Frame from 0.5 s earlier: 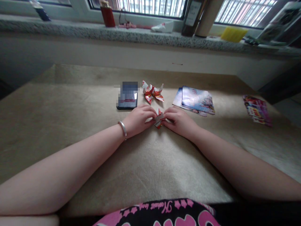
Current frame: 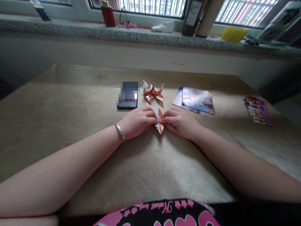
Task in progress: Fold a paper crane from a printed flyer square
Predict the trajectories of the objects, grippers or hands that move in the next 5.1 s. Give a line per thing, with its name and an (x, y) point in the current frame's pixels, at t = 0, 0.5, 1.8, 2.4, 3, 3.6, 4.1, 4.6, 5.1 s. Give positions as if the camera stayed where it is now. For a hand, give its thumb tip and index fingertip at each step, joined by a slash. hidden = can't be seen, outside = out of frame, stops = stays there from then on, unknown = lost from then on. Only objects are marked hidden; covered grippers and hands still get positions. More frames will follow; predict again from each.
left hand: (157, 123)/(159, 124) (155, 124)/(156, 126) (155, 129)/(159, 122) (153, 124)/(154, 119) (155, 123)/(158, 119) (154, 122)/(161, 123) (154, 125)/(160, 127) (155, 130)/(162, 129) (155, 123)/(159, 122)
right hand: (165, 124)/(159, 125) (169, 124)/(163, 127) (164, 131)/(160, 120) (166, 125)/(161, 118) (166, 125)/(162, 119) (170, 123)/(164, 124) (167, 125)/(162, 125) (166, 125)/(161, 123) (165, 125)/(164, 120)

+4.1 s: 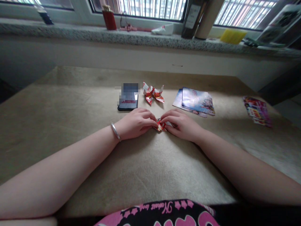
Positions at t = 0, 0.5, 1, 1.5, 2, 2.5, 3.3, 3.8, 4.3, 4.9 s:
left hand: (153, 126)/(159, 128) (154, 131)/(161, 130) (154, 124)/(158, 123) (154, 121)/(152, 120) (155, 121)/(154, 116) (154, 123)/(156, 117) (154, 122)/(158, 123) (156, 123)/(157, 124) (153, 124)/(156, 124) (150, 124)/(152, 126)
right hand: (166, 126)/(161, 126) (165, 126)/(160, 124) (164, 126)/(163, 121) (163, 124)/(161, 124) (162, 123)/(161, 116) (162, 123)/(160, 118) (164, 121)/(158, 123) (165, 123)/(159, 124) (167, 123)/(162, 124) (171, 123)/(166, 125)

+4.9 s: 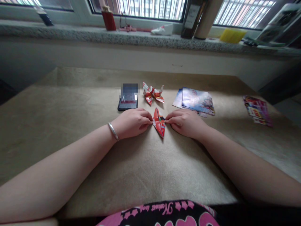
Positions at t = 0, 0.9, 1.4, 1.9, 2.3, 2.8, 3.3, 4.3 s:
left hand: (149, 124)/(152, 125) (154, 129)/(163, 126) (151, 125)/(154, 126) (151, 123)/(156, 122) (156, 126)/(157, 125) stops
right hand: (171, 123)/(165, 125) (166, 122)/(161, 122) (172, 123)/(170, 126) (167, 126)/(169, 124) (166, 125)/(160, 125) (162, 129)/(161, 127) (161, 128)/(162, 128) (162, 124)/(164, 125)

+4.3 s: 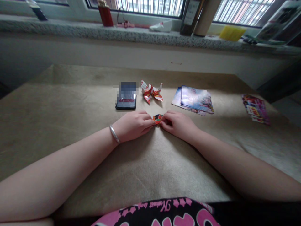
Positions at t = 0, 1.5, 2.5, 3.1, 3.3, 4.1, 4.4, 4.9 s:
right hand: (161, 124)/(163, 124) (163, 124)/(163, 125) (163, 124)/(161, 125) (163, 125)/(160, 126) (163, 124)/(160, 126) (168, 125)/(161, 127) (171, 125)/(164, 127) (175, 125)/(167, 129)

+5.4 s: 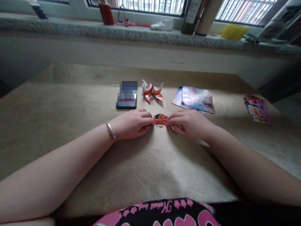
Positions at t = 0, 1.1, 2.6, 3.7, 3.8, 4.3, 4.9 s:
left hand: (149, 126)/(156, 126) (150, 126)/(157, 125) (156, 128)/(157, 118) (154, 123)/(155, 122) (155, 124)/(154, 122) (155, 123)/(152, 124) (156, 127)/(155, 126)
right hand: (174, 126)/(166, 127) (176, 124)/(167, 126) (167, 123)/(162, 123) (160, 127)/(160, 125) stops

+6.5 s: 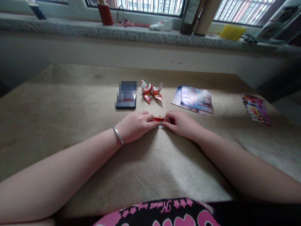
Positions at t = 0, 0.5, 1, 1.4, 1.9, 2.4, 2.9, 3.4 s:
right hand: (164, 124)/(166, 125) (164, 125)/(163, 126) (166, 124)/(164, 124) (165, 123)/(164, 125) (166, 125)/(162, 125) (168, 125)/(163, 127) (169, 125)/(164, 127) (171, 125)/(165, 126)

